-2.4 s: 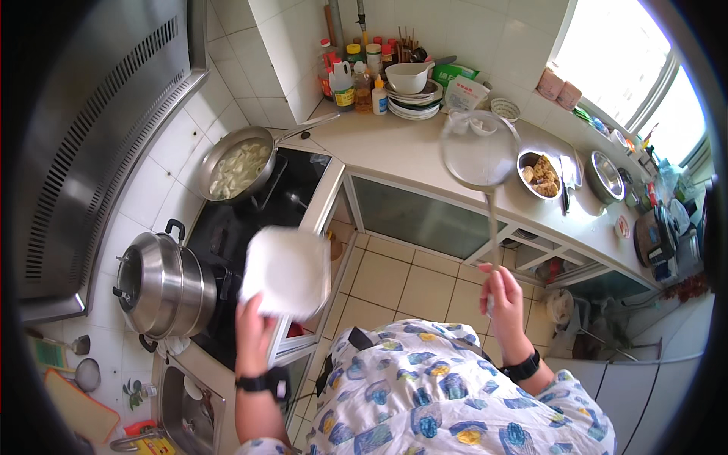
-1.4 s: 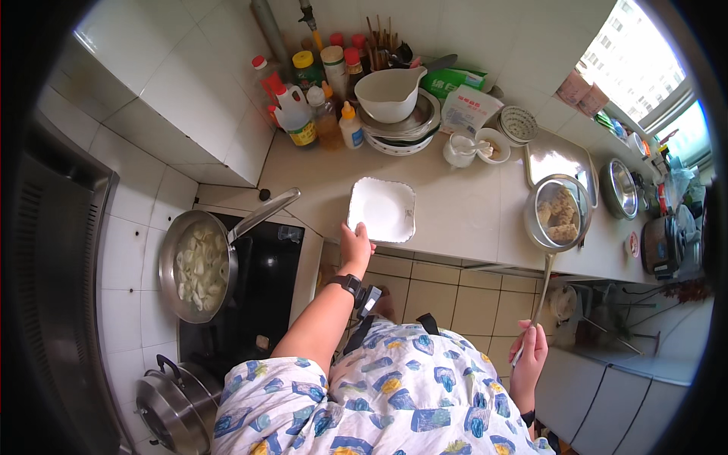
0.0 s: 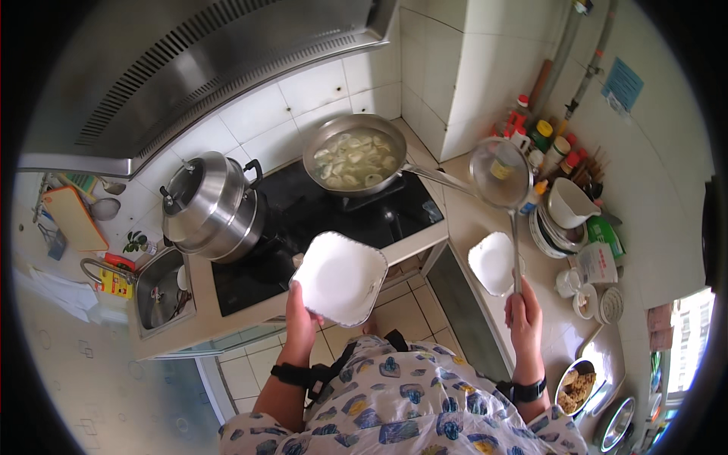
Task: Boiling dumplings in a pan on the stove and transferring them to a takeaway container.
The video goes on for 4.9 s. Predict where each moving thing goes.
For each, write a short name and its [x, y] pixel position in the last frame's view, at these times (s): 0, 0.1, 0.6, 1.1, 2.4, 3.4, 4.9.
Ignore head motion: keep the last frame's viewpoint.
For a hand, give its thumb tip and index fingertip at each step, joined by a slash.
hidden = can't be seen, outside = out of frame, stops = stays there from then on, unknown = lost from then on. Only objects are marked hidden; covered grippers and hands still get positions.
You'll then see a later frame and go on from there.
metal mesh skimmer: [500, 174] [459, 147] [375, 117] [376, 123] [347, 144] [341, 140] [369, 137]
white square dish: [339, 279] [323, 275] [302, 251] [297, 238] [283, 247] [289, 233] [310, 198]
left hand: [293, 281]/[314, 278] [280, 281]/[300, 276] [264, 257]/[275, 249] [259, 247]/[269, 239] [244, 261]/[252, 253] [249, 242]/[257, 235] [284, 219]/[286, 212]
right hand: [515, 296]/[515, 275] [491, 263]/[490, 242] [418, 167]/[416, 156] [414, 170]/[414, 157] [387, 181]/[380, 184] [391, 185]/[380, 182] [415, 195]/[404, 191]

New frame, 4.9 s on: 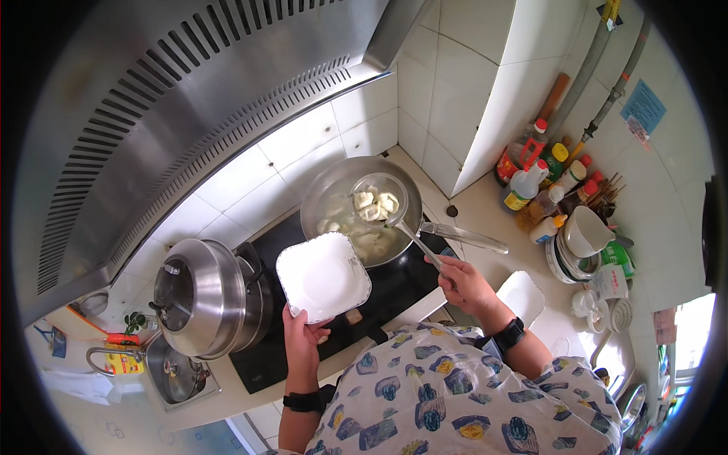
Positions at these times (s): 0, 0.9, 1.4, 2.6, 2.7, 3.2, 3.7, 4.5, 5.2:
metal mesh skimmer: [380, 199] [380, 195] [385, 195] [351, 213] [354, 210] [380, 168] [388, 170] [373, 171] [370, 207]
white square dish: [323, 278] [317, 279] [320, 274] [353, 244] [352, 245] [343, 257] [331, 269] [313, 278] [303, 288]
left hand: [302, 311]/[298, 296] [299, 312]/[293, 298] [301, 306]/[296, 292] [331, 276]/[330, 258] [331, 277]/[330, 259] [321, 292]/[320, 273] [310, 304]/[310, 287] [294, 316]/[293, 298] [286, 328]/[284, 310]
right hand: [443, 267]/[429, 260] [445, 265]/[431, 257] [450, 262]/[436, 254] [460, 290]/[444, 265] [460, 288]/[445, 263] [467, 255]/[449, 245] [457, 239]/[442, 231] [443, 212]/[435, 201] [441, 244]/[432, 245]

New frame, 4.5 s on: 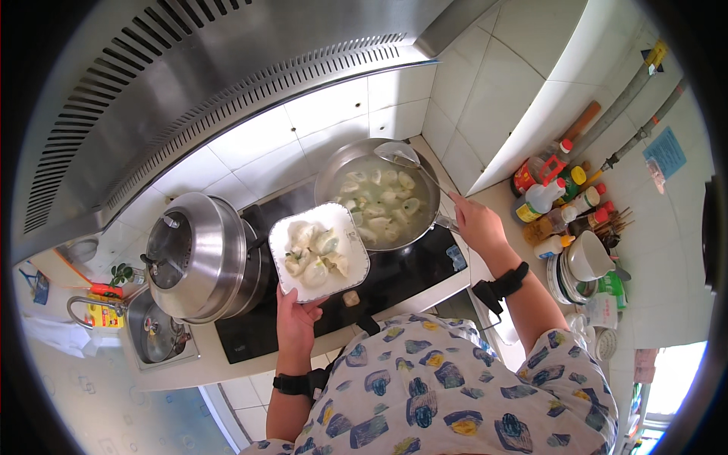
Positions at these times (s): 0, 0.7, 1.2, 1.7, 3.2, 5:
metal mesh skimmer: [397, 155] [386, 190] [372, 209] [385, 186] [396, 175] [362, 185]
white square dish: [318, 253] [306, 261] [304, 262] [310, 256] [319, 238] [357, 222]
left hand: [293, 290]/[294, 271] [282, 301]/[282, 282] [279, 300]/[281, 283] [286, 294]/[287, 276] [291, 274]/[296, 259] [322, 251]/[327, 234]
right hand: [460, 208]/[453, 196] [452, 240]/[442, 240] [443, 250]/[429, 248] [450, 250]/[436, 245] [450, 254]/[436, 245] [466, 275]/[452, 250]

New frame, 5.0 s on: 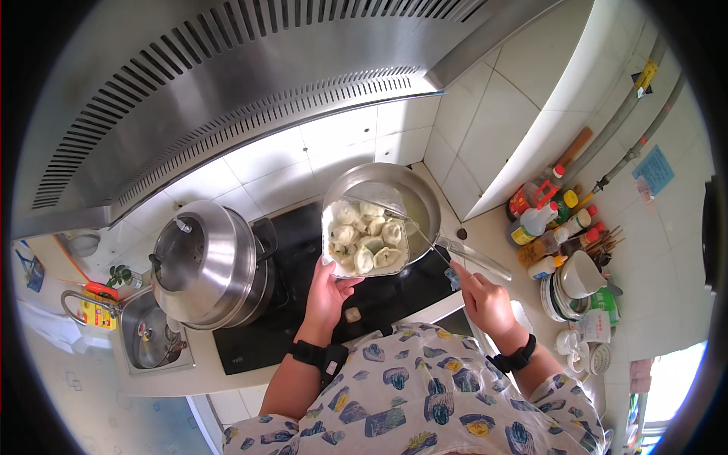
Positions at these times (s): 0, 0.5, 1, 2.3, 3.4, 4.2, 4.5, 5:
metal mesh skimmer: [373, 202] [410, 182] [437, 177] [456, 238] [430, 194] [401, 209] [374, 230] [370, 220]
white square dish: [365, 238] [370, 238] [402, 248] [523, 367] hidden hidden hidden hidden
white square dish: [519, 316] [519, 316] [519, 316] [519, 316] [492, 338] [326, 309] [298, 305] [307, 295]
left hand: [332, 263]/[336, 248] [336, 261]/[342, 246] [362, 265]/[365, 250] [505, 370]/[506, 361] [482, 320]/[479, 312] [298, 330]/[294, 312] [265, 326]/[268, 309] [266, 317]/[283, 304]
right hand: [467, 288]/[455, 264] [467, 285]/[458, 271] [470, 290]/[453, 275] [461, 307]/[448, 304] [484, 272]/[468, 266] [450, 267]/[446, 256] [438, 274]/[428, 273] [438, 267]/[424, 265]

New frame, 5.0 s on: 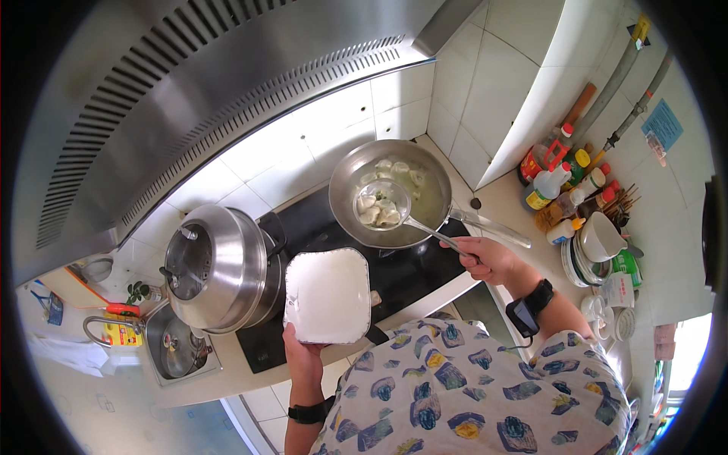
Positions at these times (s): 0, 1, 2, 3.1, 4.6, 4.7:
metal mesh skimmer: [382, 205] [405, 172] [392, 152] [365, 192] [399, 158] [395, 161]
white square dish: [328, 296] [355, 242] [371, 217] [326, 279] [358, 235] [359, 235]
left hand: [288, 323]/[303, 306] [330, 277]/[324, 261] [346, 252]/[343, 233] [308, 321]/[306, 303] [334, 271]/[334, 255] [335, 270]/[334, 253]
right hand: [461, 246]/[445, 246] [476, 238]/[461, 233] [480, 242]/[468, 227] [430, 231]/[422, 231] [472, 243]/[457, 234] [471, 244]/[456, 235]

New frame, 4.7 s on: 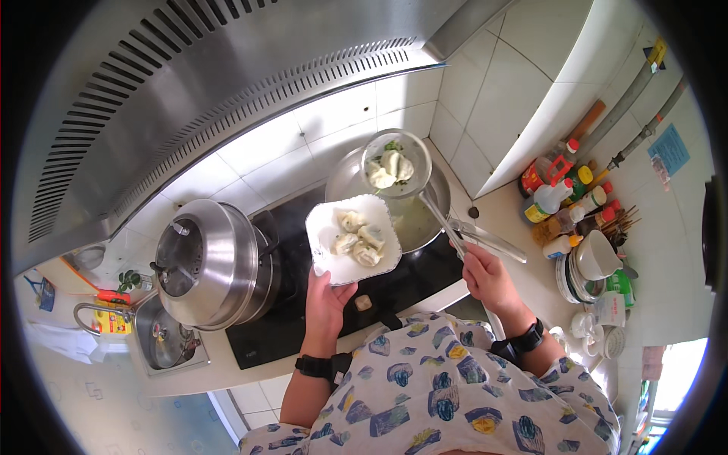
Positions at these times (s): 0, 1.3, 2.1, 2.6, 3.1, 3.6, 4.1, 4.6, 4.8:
metal mesh skimmer: [396, 165] [407, 155] [372, 207] [369, 209] [392, 191] [390, 173] [363, 188] [402, 147] [398, 163]
white square dish: [354, 239] [348, 245] [327, 265] [321, 271] [333, 253] [355, 230] [366, 218] [354, 240] [342, 258]
left hand: [328, 272]/[328, 254] [318, 277]/[320, 261] [300, 304]/[302, 287] [292, 308]/[298, 292] [311, 289]/[311, 272] [329, 259]/[332, 242] [337, 247]/[342, 231] [325, 272]/[327, 254] [314, 292]/[315, 274]
right hand: [467, 256]/[453, 245] [478, 221]/[470, 209] [432, 262]/[420, 257] [431, 259]/[420, 257] [455, 256]/[441, 248] [471, 258]/[456, 246] [471, 272]/[457, 247] [474, 228]/[462, 220] [462, 221]/[456, 208]

